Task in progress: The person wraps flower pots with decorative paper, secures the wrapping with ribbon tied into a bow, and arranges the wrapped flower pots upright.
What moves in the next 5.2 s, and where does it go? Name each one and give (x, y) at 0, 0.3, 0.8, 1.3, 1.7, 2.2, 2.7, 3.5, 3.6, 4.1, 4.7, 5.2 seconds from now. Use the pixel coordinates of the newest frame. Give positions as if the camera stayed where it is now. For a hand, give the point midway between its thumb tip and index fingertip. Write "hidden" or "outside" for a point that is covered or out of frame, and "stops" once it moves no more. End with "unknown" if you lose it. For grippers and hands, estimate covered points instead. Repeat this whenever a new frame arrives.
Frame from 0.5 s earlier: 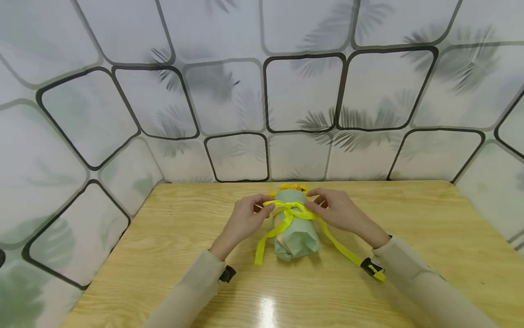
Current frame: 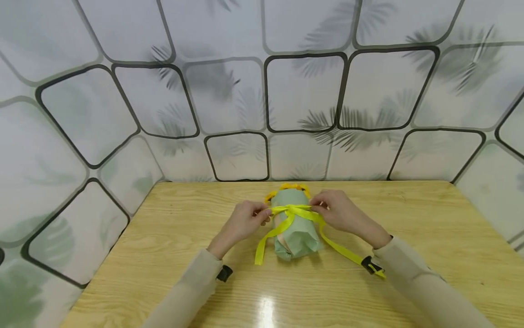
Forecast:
left hand: (271, 214) (269, 218) (269, 203) (271, 199) (268, 212) (267, 221) (265, 220) (266, 211) (266, 207) (266, 235) (275, 222) (282, 228)
right hand: (311, 209) (314, 211) (310, 201) (312, 195) (321, 205) (327, 211) (323, 207) (327, 204) (329, 200) (333, 243) (317, 208) (307, 221)

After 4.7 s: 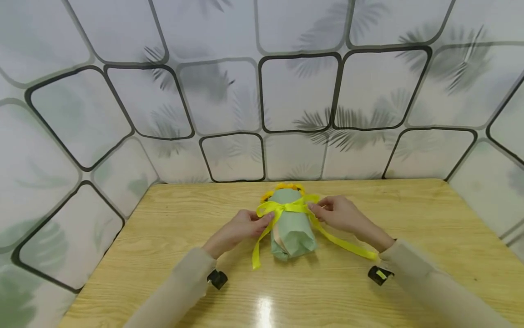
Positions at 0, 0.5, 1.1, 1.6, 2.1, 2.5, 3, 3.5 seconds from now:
yellow ribbon: (282, 208) (282, 208) (285, 204) (289, 213) (288, 220) (287, 223) stops
green paper-wrapped pot of yellow flowers: (290, 221) (291, 222) (290, 200) (289, 195) (289, 200) stops
left hand: (270, 222) (278, 228) (281, 215) (278, 207) (278, 211) (278, 213) (279, 215) (257, 231)
right hand: (312, 208) (303, 221) (301, 207) (299, 203) (298, 206) (296, 207) (298, 210) (329, 239)

